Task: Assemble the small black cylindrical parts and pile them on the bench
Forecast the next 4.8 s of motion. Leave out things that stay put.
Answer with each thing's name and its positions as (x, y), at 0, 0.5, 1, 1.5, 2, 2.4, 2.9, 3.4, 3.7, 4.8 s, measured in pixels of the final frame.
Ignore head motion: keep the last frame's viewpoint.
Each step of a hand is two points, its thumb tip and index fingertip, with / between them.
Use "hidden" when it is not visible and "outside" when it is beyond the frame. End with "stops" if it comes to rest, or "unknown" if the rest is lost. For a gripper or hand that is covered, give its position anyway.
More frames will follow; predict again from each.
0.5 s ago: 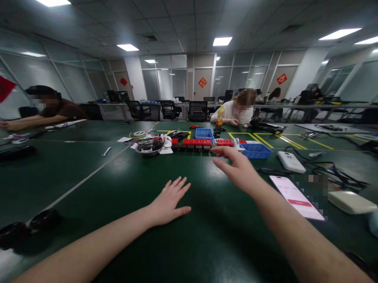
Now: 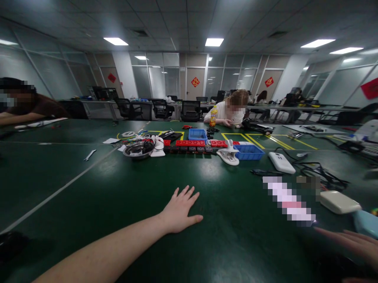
black cylindrical part assembly: (333, 266) (304, 240) (191, 185) (182, 175) (183, 175) (183, 177) stops

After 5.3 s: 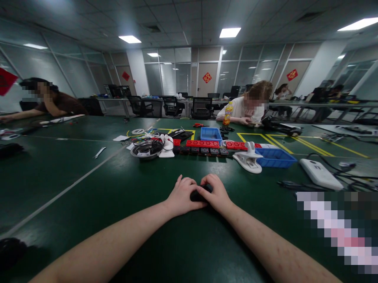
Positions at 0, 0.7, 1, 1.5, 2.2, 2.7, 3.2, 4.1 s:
right hand: (197, 186)/(202, 188) (202, 186)/(196, 186) (192, 193)/(200, 188) (199, 193)/(195, 193) (196, 188)/(202, 185) (202, 194)/(196, 193) (199, 192)/(196, 187) (203, 195)/(197, 197)

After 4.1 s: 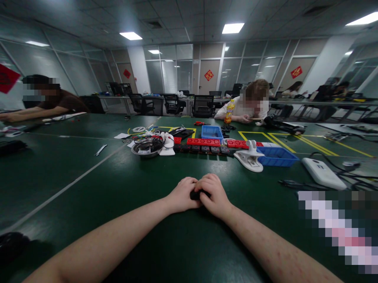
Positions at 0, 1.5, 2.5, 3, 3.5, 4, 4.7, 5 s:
left hand: (201, 203)/(201, 193) (202, 203)/(202, 192) (207, 207)/(199, 190) (204, 205)/(203, 190) (206, 207)/(205, 186) (210, 207)/(199, 192) (204, 204)/(204, 192) (206, 207)/(203, 187)
right hand: (202, 193)/(197, 194) (205, 191)/(197, 194) (195, 188)/(204, 186) (201, 195)/(197, 189) (205, 189)/(196, 181) (197, 190)/(206, 186) (209, 198)/(194, 192) (204, 191)/(196, 181)

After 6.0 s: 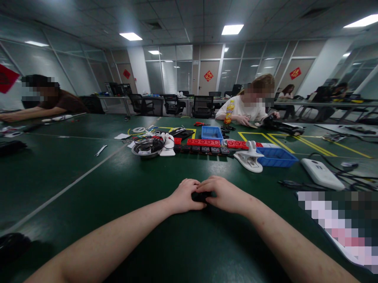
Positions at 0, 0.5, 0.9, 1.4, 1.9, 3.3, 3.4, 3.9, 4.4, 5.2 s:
right hand: (208, 199)/(193, 194) (200, 188)/(201, 181) (198, 191)/(206, 189) (202, 198)/(200, 191) (204, 195)/(194, 182) (201, 197)/(195, 179) (197, 194)/(199, 180) (197, 196)/(204, 189) (207, 202)/(198, 194) (197, 196)/(203, 189)

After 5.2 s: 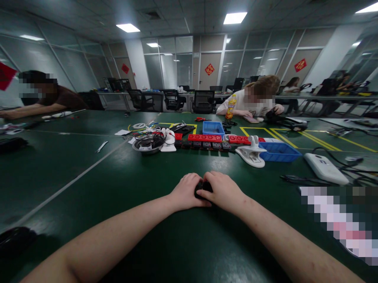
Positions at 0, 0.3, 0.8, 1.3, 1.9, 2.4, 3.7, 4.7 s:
left hand: (210, 206)/(204, 185) (208, 202)/(202, 189) (207, 203)/(204, 188) (211, 206)/(205, 184) (208, 204)/(206, 189) (209, 204)/(207, 187) (206, 204)/(209, 189) (209, 206)/(208, 192)
right hand: (199, 191)/(205, 185) (200, 192)/(204, 185) (209, 198)/(196, 190) (201, 183)/(210, 184) (205, 193)/(205, 187) (210, 194)/(198, 188) (212, 193)/(197, 188) (204, 193)/(205, 187)

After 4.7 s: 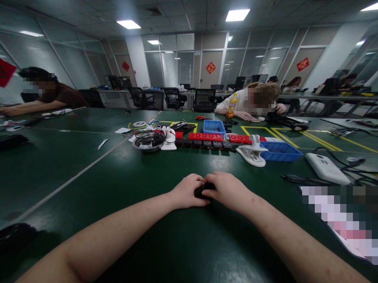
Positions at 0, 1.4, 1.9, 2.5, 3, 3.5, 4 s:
right hand: (205, 191)/(205, 186) (211, 195)/(201, 189) (213, 195)/(196, 186) (205, 195)/(210, 187) (216, 194)/(202, 192) (202, 186)/(209, 185) (203, 194)/(207, 186)

